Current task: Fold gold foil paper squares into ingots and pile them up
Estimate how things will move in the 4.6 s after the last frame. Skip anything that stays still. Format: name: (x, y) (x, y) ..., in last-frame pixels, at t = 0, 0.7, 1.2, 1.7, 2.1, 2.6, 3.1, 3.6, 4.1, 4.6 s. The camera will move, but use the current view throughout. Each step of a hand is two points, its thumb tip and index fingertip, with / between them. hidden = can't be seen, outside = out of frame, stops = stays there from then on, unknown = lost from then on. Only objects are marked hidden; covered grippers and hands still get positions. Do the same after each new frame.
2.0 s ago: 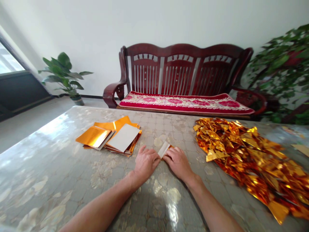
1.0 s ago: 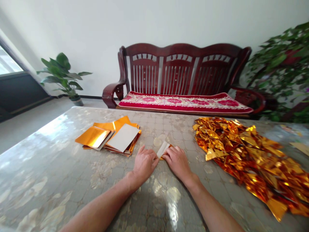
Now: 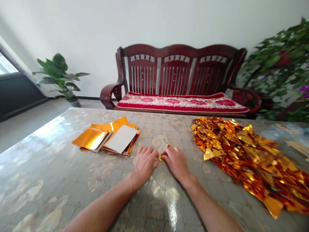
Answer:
folded gold foil paper: (162, 151) (163, 151) (164, 153) (165, 153) (166, 158) (166, 159) (166, 161) (165, 164) stops
left hand: (157, 157)/(157, 158) (159, 160)/(162, 161) (164, 162)/(161, 165) (165, 162)/(165, 160) (167, 168)/(166, 164) (167, 168)/(168, 162) (166, 169)/(166, 158) stops
right hand: (162, 154)/(164, 156) (166, 154)/(167, 154) (168, 154)/(167, 155) (171, 152)/(170, 148) (170, 152)/(170, 152) (169, 152)/(167, 151) (169, 154)/(165, 153) (167, 155)/(164, 156) stops

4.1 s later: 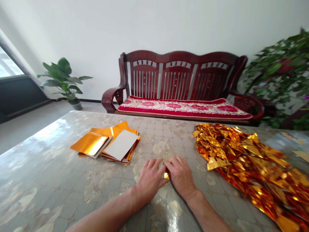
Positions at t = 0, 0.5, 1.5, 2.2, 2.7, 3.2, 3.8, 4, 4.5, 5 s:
right hand: (167, 165)/(165, 166) (167, 165)/(165, 165) (166, 165)/(165, 165) (167, 165)/(165, 166) (167, 165)/(164, 165) (170, 165)/(164, 159) (169, 166)/(165, 160) (169, 166)/(165, 160) (170, 165)/(165, 161) (167, 164)/(163, 164)

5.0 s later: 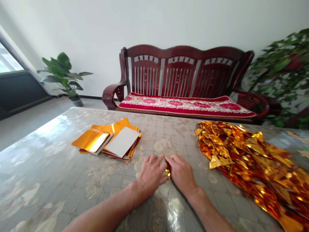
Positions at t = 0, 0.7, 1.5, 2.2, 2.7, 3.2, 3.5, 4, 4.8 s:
folded gold foil paper: (168, 172) (168, 172) (170, 169) (166, 164) (165, 162) (165, 161) (164, 161) (165, 164) (164, 164)
left hand: (167, 175)/(167, 164) (167, 176)/(166, 165) (168, 175)/(168, 167) (160, 172)/(162, 168) (173, 189)/(171, 168) (171, 187)/(171, 168) (170, 185)/(171, 167) (162, 169)/(163, 167) (161, 165)/(157, 156)
right hand: (169, 162)/(165, 161) (169, 160)/(163, 153) (173, 162)/(169, 154) (172, 164)/(171, 167) (171, 162)/(172, 160) (174, 156)/(174, 157) (170, 161)/(169, 163) (169, 161)/(170, 163) (170, 162)/(169, 159)

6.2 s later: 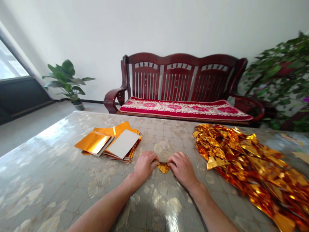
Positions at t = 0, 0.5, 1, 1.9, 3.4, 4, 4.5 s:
folded gold foil paper: (164, 167) (164, 167) (164, 168) (164, 169) (167, 168) (166, 175) (164, 175)
left hand: (158, 162)/(157, 163) (157, 165)/(157, 167) (160, 164)/(157, 166) (161, 167)/(162, 167) (156, 161)/(161, 162) (165, 162)/(162, 166) (162, 164)/(162, 167)
right hand: (170, 162)/(170, 164) (170, 163)/(169, 166) (169, 163)/(171, 167) (169, 165)/(169, 170) (169, 162)/(171, 171) (165, 165)/(168, 175) (165, 165)/(168, 174)

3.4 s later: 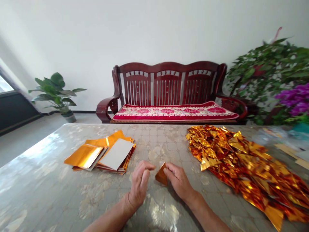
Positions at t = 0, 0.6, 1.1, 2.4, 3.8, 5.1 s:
folded gold foil paper: (162, 175) (161, 181) (159, 182) (157, 167) (158, 170) (158, 169)
left hand: (150, 168)/(155, 169) (159, 169)/(157, 173) (157, 171)/(157, 174) (152, 163)/(150, 160) (155, 165)/(153, 173) (155, 166)/(155, 172)
right hand: (163, 168)/(166, 177) (159, 171)/(163, 182) (160, 172)/(163, 181) (164, 166)/(163, 165) (167, 164)/(169, 175) (166, 166)/(166, 167)

